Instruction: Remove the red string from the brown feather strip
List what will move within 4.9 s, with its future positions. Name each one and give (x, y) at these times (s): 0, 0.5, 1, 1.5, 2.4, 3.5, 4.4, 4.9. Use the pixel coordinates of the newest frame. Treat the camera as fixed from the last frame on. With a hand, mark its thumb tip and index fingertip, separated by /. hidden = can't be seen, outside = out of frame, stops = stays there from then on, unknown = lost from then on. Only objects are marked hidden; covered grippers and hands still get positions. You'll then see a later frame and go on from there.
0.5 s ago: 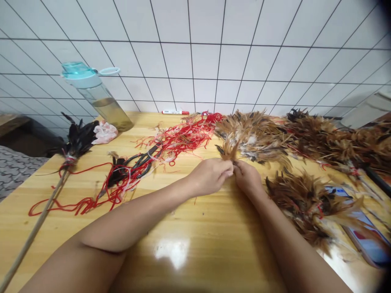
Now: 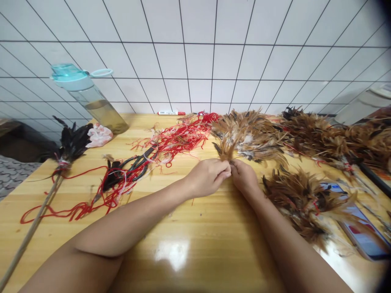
small brown feather bundle: (225, 151) (206, 159) (216, 166) (234, 149) (222, 163) (230, 148) (234, 149) (240, 147)
thin red string: hidden hidden (197, 189) (194, 197) (202, 184) (196, 190) (193, 198) (202, 186)
left hand: (228, 173)/(226, 178) (230, 179)/(227, 182) (214, 164)/(215, 166) (225, 171)/(224, 174) (218, 159)/(217, 165) (225, 167)/(222, 165) (224, 166)/(224, 169) (216, 160)/(218, 161)
right hand: (231, 165)/(226, 167) (229, 172)/(227, 175) (215, 176)/(217, 187) (231, 159)/(231, 168) (221, 170)/(225, 177) (228, 160)/(230, 168) (231, 160)/(230, 166) (236, 159)/(234, 167)

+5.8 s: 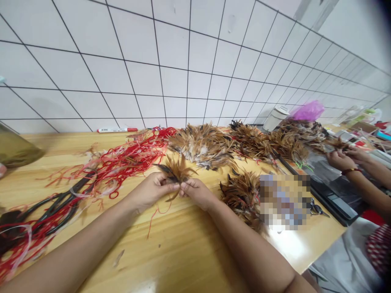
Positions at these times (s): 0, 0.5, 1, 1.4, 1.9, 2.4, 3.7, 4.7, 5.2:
small brown feather bundle: (177, 172) (171, 169) (171, 170) (175, 167) (189, 163) (186, 164) (191, 156) (168, 151) (161, 153)
thin red string: (158, 211) (153, 210) (153, 210) (153, 210) (153, 209) (154, 210) (147, 225) (140, 224) (133, 223)
left hand: (183, 188)/(183, 184) (181, 184)/(178, 184) (180, 185)/(177, 181) (179, 181)/(180, 179) (174, 172)/(174, 173) (170, 171)/(170, 167) (182, 183)/(184, 188) (164, 167)/(167, 171) (162, 167)/(163, 171)
right hand: (179, 183)/(181, 195) (175, 185)/(178, 194) (175, 183)/(179, 193) (179, 179)/(183, 187) (187, 174)/(190, 182) (184, 175)/(187, 183) unknown

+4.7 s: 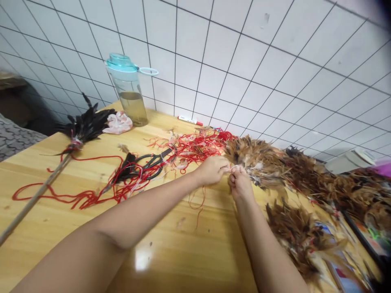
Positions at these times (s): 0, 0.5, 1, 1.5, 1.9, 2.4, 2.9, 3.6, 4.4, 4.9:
left hand: (228, 168)/(227, 173) (233, 169)/(230, 172) (231, 165)/(231, 166) (227, 166)/(233, 170) (228, 167)/(232, 170) (228, 172)/(231, 170) (231, 165)/(231, 159) (229, 169)/(227, 169) (223, 163)/(228, 165) (224, 167)/(227, 169)
right hand: (232, 164)/(235, 169) (227, 168)/(230, 169) (227, 168)/(229, 173) (227, 169)/(229, 173) (229, 170)/(229, 173) (226, 169)/(228, 171) (227, 166)/(228, 173) (225, 167)/(228, 170) (222, 167)/(225, 174) (221, 167)/(224, 175)

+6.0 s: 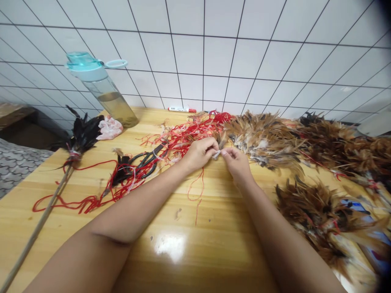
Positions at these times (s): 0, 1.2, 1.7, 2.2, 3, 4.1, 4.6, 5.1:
small brown feather bundle: (221, 144) (221, 148) (222, 149) (222, 149) (221, 150) (225, 148) (233, 144) outside
left hand: (215, 150)/(217, 153) (214, 152)/(218, 153) (208, 154)/(213, 155) (211, 152)/(214, 155) (213, 150)/(213, 154) (220, 153)/(220, 158) (227, 156)/(227, 158) (220, 157)/(220, 160)

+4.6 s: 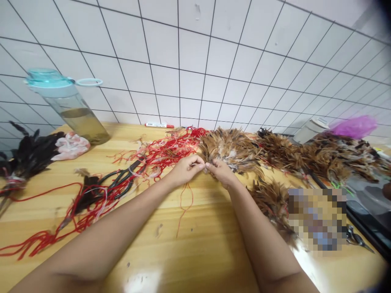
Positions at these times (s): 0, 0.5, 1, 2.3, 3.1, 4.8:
small brown feather bundle: (208, 155) (299, 159) (286, 207) (286, 210) (273, 200) (273, 200)
left hand: (203, 166)/(203, 168) (197, 167)/(198, 170) (195, 169)/(195, 171) (194, 169)/(194, 170) (194, 169)/(194, 171) (213, 237)/(227, 238)
right hand: (204, 163)/(210, 168) (293, 178)/(301, 186) (306, 228)/(297, 228) (297, 228)/(304, 237) (304, 227)/(304, 223) unknown

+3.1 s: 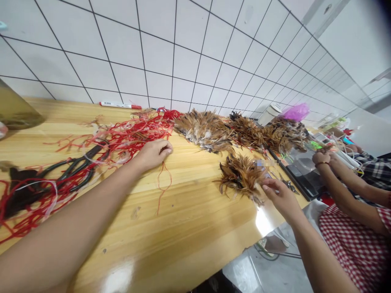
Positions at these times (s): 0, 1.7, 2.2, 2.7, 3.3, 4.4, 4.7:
single brown feather: hidden hidden hidden hidden (189, 132) (191, 146) (189, 147)
left hand: (171, 150)/(171, 152) (194, 195)/(206, 196) unknown

